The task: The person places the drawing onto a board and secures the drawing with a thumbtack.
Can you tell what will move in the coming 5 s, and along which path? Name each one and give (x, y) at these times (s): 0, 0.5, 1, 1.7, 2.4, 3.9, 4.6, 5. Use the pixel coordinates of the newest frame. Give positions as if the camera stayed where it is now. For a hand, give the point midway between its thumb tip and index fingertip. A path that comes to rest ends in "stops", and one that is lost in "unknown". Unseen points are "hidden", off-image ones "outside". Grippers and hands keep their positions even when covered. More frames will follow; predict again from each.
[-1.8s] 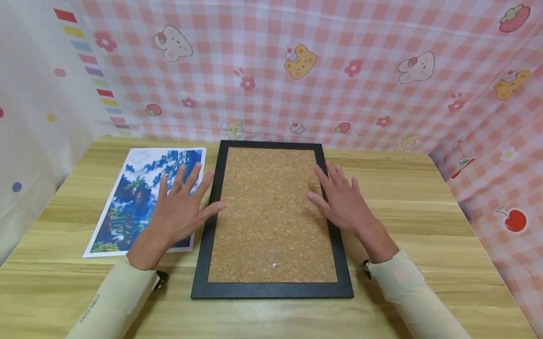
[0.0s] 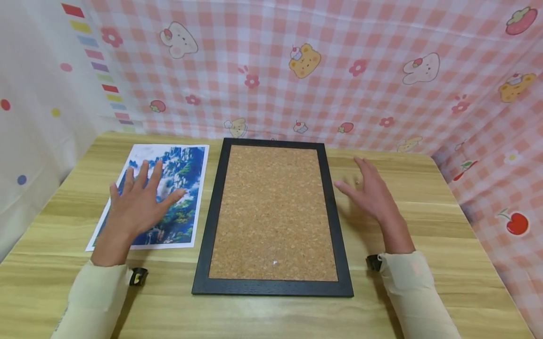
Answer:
left hand: (175, 175) (160, 173) (148, 173) (127, 178) (125, 194) (115, 189) (117, 188) (122, 187)

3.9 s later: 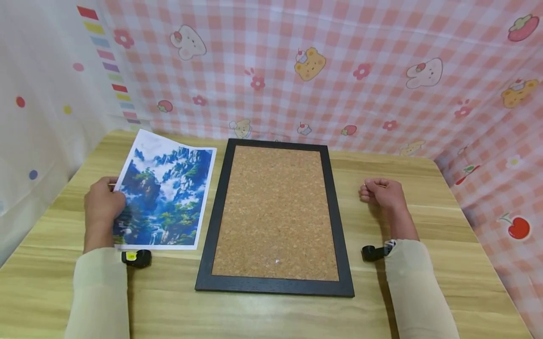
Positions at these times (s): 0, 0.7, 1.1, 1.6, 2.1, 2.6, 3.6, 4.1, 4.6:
blue mountain landscape drawing: (161, 192) (165, 191) (166, 184) (171, 184) (178, 191) (181, 196) (186, 196) (193, 196) (197, 196)
small silver thumbtack: (365, 184) (360, 180) (360, 178) (359, 177) (360, 174) (360, 170) stops
left hand: (122, 186) (124, 186) (129, 185) (133, 182) (141, 183) (144, 185) (154, 186) (159, 187) (163, 188)
right hand: (358, 181) (355, 178) (354, 176) (355, 174) (356, 172) (356, 168) stops

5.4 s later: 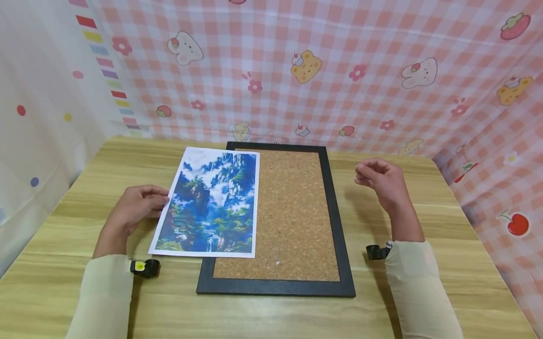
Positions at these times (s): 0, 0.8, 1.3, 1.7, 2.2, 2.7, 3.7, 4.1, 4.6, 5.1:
blue mountain landscape drawing: (210, 200) (217, 200) (222, 200) (223, 200) (227, 201) (229, 201) (236, 201) (239, 202) (242, 201) (247, 201)
small silver thumbtack: (356, 168) (355, 168) (355, 167) (355, 167) (353, 166) (351, 167) (346, 167) (343, 166) (338, 163) (336, 155)
left hand: (173, 194) (180, 196) (184, 195) (186, 195) (188, 195) (191, 195) (198, 195) (200, 196) (203, 196) (209, 194)
right hand: (351, 167) (350, 167) (349, 167) (350, 166) (347, 166) (347, 166) (341, 167) (339, 165) (334, 162) (332, 156)

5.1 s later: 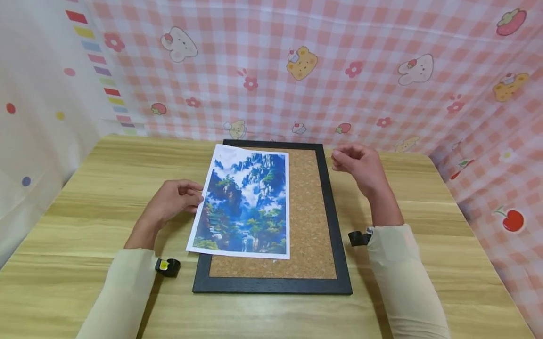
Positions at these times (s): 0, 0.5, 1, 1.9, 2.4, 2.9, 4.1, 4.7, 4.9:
blue mountain landscape drawing: (243, 200) (247, 200) (250, 199) (256, 200) (260, 199) (266, 200) stops
small silver thumbtack: (333, 153) (325, 150) (321, 148) (317, 144) (314, 143) (308, 142) (284, 147) (274, 145) (275, 145)
left hand: (205, 193) (207, 192) (211, 193) (217, 195) (221, 194) (226, 195) (228, 197) stops
right hand: (328, 153) (322, 150) (318, 149) (315, 145) (312, 143) (305, 143) (281, 147) (273, 144) (273, 146)

